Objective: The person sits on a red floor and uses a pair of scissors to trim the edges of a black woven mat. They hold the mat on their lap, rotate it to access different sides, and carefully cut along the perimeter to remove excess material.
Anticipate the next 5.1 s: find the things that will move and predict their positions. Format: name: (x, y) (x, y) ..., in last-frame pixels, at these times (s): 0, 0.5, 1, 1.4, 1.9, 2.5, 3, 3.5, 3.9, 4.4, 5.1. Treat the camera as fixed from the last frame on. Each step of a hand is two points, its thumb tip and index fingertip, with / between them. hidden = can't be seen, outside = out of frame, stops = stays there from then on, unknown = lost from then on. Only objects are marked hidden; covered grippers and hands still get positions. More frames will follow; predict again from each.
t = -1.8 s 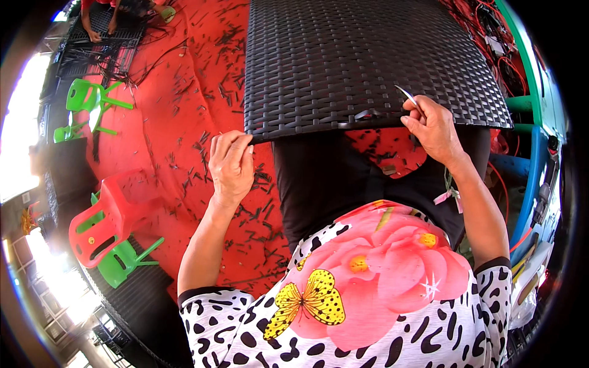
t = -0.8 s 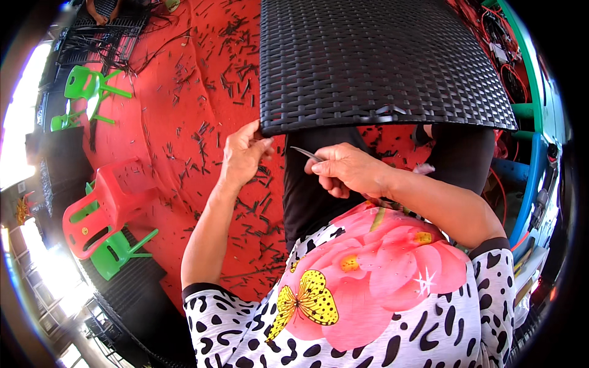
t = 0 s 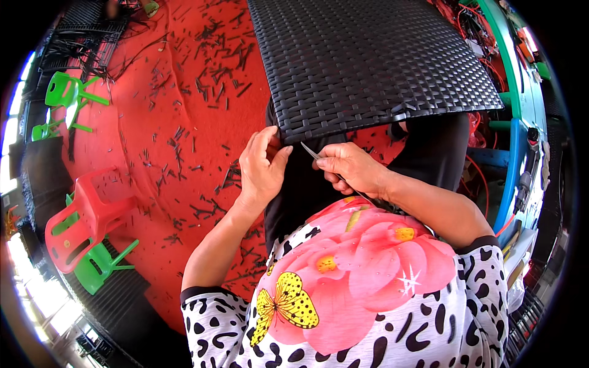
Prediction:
pointed metal blade tool: (331, 169) (333, 170) (319, 159) (337, 160) (343, 158) (340, 156) (348, 171) (367, 154) (344, 160) (348, 150) (420, 79)
left hand: (286, 148)/(279, 131) (288, 141)/(293, 134) (284, 141)/(290, 134) (287, 142)/(295, 131) (280, 141)/(289, 133) (279, 144)/(291, 134) (278, 144)/(291, 135) (279, 145)/(289, 136) (300, 132)/(299, 126) (293, 127)/(299, 119) (303, 123)/(288, 129)
right hand: (317, 162)/(318, 172) (314, 158)/(316, 166) (311, 160)/(316, 160) (331, 164)/(334, 162) (340, 159)/(338, 160) (329, 145)/(324, 153) (322, 156)/(325, 159) (329, 143)/(338, 145) (323, 150)/(330, 151) (344, 151)/(348, 146) (415, 75)/(409, 77)

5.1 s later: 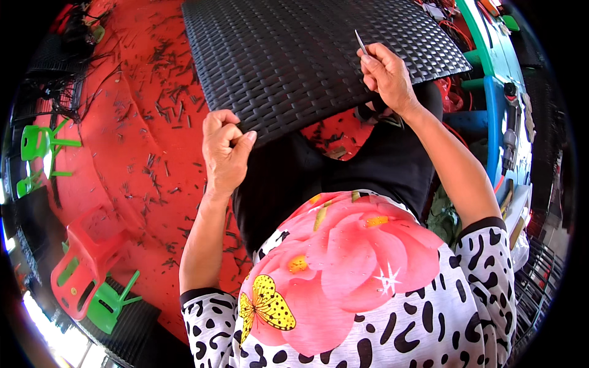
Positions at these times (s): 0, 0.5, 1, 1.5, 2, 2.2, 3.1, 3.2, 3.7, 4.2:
black woven rattan panel: (308, 53) (323, 36) (341, 27) (341, 28) (339, 28) (338, 29) (206, 66) (259, 36) outside (369, 17)
pointed metal blade tool: (370, 58) (363, 53) (360, 60) (467, 62) (461, 72) (460, 70) (331, 77) (337, 56) (418, 96) (422, 139)
left hand: (251, 134)/(237, 144) (243, 133)/(230, 145) (240, 128)/(224, 146) (233, 133)/(219, 150) (230, 134)/(218, 148) (229, 136)/(216, 150) (242, 229)/(244, 258) (307, 199)/(311, 220) (407, 132)/(435, 109) (400, 154)/(381, 128)
right hand: (363, 55)/(358, 58) (360, 52)/(355, 57) (355, 56)/(354, 61) (466, 61)/(468, 63) (458, 69)/(459, 74) (456, 68)/(458, 72) (332, 79)/(332, 81) (327, 63)/(328, 67) (404, 78)/(385, 81) (409, 128)/(398, 126)

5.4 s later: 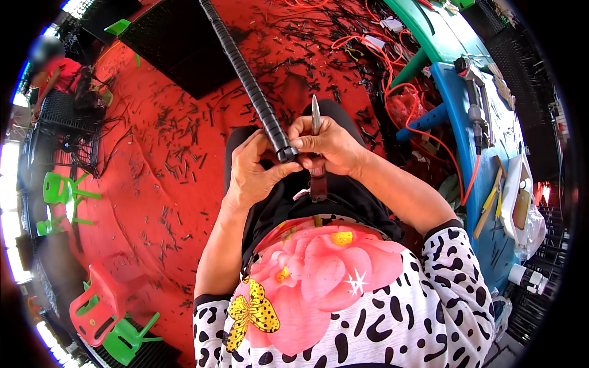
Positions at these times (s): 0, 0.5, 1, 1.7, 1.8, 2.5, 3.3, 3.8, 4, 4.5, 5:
black woven rattan panel: (244, 78) (235, 86) (230, 90) (229, 96) (228, 96) (222, 96) (227, 101) (229, 88) (230, 89) (230, 96) (220, 108)
pointed metal blade tool: (317, 143) (301, 148) (296, 148) (294, 148) (294, 148) (295, 144) (296, 143) (300, 143) (299, 139) (295, 132) (281, 136)
left hand: (300, 166)/(283, 149) (288, 172)/(270, 154) (285, 172)/(266, 161) (268, 168)/(268, 159) (268, 168)/(268, 159) (291, 177)/(268, 154) (289, 171)/(269, 156) (288, 171)/(270, 160) (289, 168)/(271, 158) (294, 168)/(271, 156) (263, 168)/(260, 156)
right hand: (291, 140)/(294, 143) (280, 149)/(282, 147) (275, 155)/(282, 150) (274, 153)/(280, 148) (275, 152)/(280, 148) (270, 161)/(276, 144) (275, 159)/(279, 122) (277, 138)/(271, 121) (272, 135)/(271, 121) (266, 149)/(272, 124) (262, 155)/(263, 127)

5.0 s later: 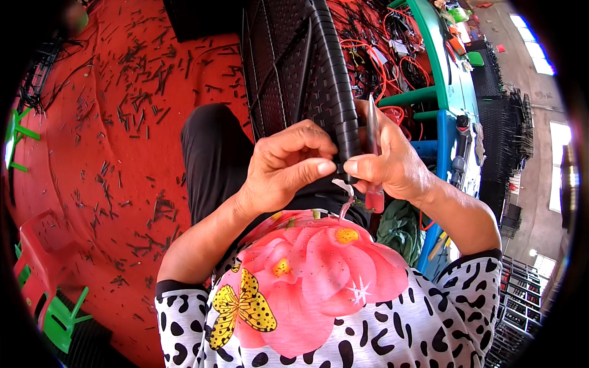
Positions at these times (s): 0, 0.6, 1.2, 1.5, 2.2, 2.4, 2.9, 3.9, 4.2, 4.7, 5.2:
black woven rattan panel: (294, 72) (297, 70) (297, 70) (297, 72) (298, 76) (295, 76) (297, 70) (300, 68) (301, 71) (305, 73) (308, 77)
pointed metal blade tool: (374, 150) (379, 148) (380, 148) (381, 146) (379, 139) (376, 133) (383, 151) (403, 160) (410, 169) (413, 160) (404, 163)
left hand: (335, 176)/(333, 160) (348, 164)/(330, 138) (346, 173)/(341, 143) (348, 173)/(340, 142) (349, 183)/(339, 154) (349, 183)/(339, 154) (350, 182)/(339, 154) (357, 178)/(352, 151) (358, 178)/(358, 153) (351, 178)/(349, 160) (356, 173)/(348, 161)
right hand: (344, 163)/(340, 123) (356, 159)/(345, 119) (353, 159)/(348, 124) (351, 158)/(353, 129) (353, 161)/(358, 130) (355, 175)/(358, 159) (340, 161)/(348, 133) (377, 166)/(370, 156) (380, 173)/(373, 159) (372, 178)/(371, 158) (364, 171)/(369, 160)

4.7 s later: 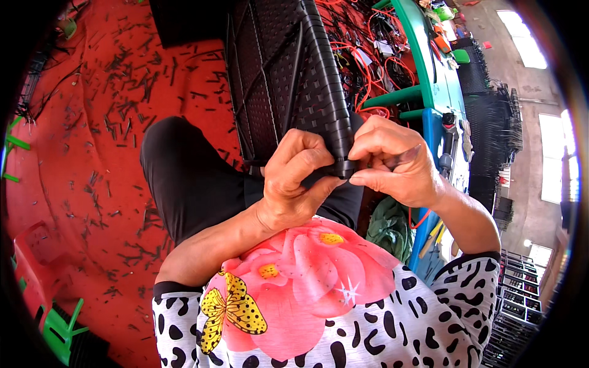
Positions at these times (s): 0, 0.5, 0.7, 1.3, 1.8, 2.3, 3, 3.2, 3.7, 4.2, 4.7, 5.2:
black woven rattan panel: (283, 78) (286, 82) (287, 83) (289, 81) (287, 81) (286, 80) (292, 76) (296, 71) (321, 61) (326, 62) (319, 59) (305, 72)
pointed metal blade tool: (396, 161) (386, 165) (385, 175) (389, 155) (384, 141) (389, 137) (395, 152) (386, 148) (378, 153) (370, 160) (353, 150) (346, 137)
left hand: (334, 182)/(330, 164) (338, 176)/(330, 165) (337, 182)/(335, 166) (341, 173)/(334, 165) (338, 174)/(328, 168) (340, 174)/(331, 165) (319, 174)/(326, 161) (316, 178)/(322, 163) (314, 168)/(325, 159) (299, 167)/(316, 154) (299, 167)/(309, 155) (310, 171)/(313, 157)
right hand: (354, 181)/(352, 161) (345, 174)/(350, 163) (346, 172)/(345, 165) (349, 165)/(349, 164) (347, 162)/(357, 140) (347, 165)/(341, 135) (356, 170)/(339, 154) (353, 167)/(341, 151) (359, 165)/(347, 142) (350, 160)/(344, 152) (323, 156)/(319, 125) (324, 161)/(324, 132)

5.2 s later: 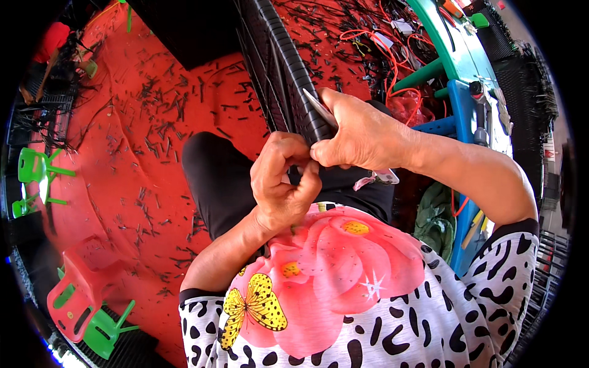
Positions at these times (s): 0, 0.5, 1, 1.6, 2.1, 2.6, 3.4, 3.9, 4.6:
black woven rattan panel: (281, 74) (268, 88) (267, 89) (277, 82) (265, 67) (277, 61) (286, 58) (279, 62) (278, 74)
pointed metal blade tool: (336, 126) (344, 122) (348, 120) (362, 123) (386, 140) (358, 150) (358, 154) (310, 147) (314, 156)
left hand: (310, 164)/(306, 151) (333, 174)/(320, 147) (336, 177)/(324, 148) (345, 172)/(334, 146) (315, 164)/(315, 150) (311, 163)/(312, 154) (288, 156)/(293, 158) (281, 165)/(279, 168) (282, 119)/(248, 103)
right hand: (313, 153)/(316, 125) (321, 155)/(328, 137) (331, 164)/(351, 130) (343, 159)/(350, 113) (344, 157)/(339, 140) (336, 150)/(320, 119) (329, 153)/(321, 142) (285, 172)/(302, 115) (287, 169)/(303, 112)

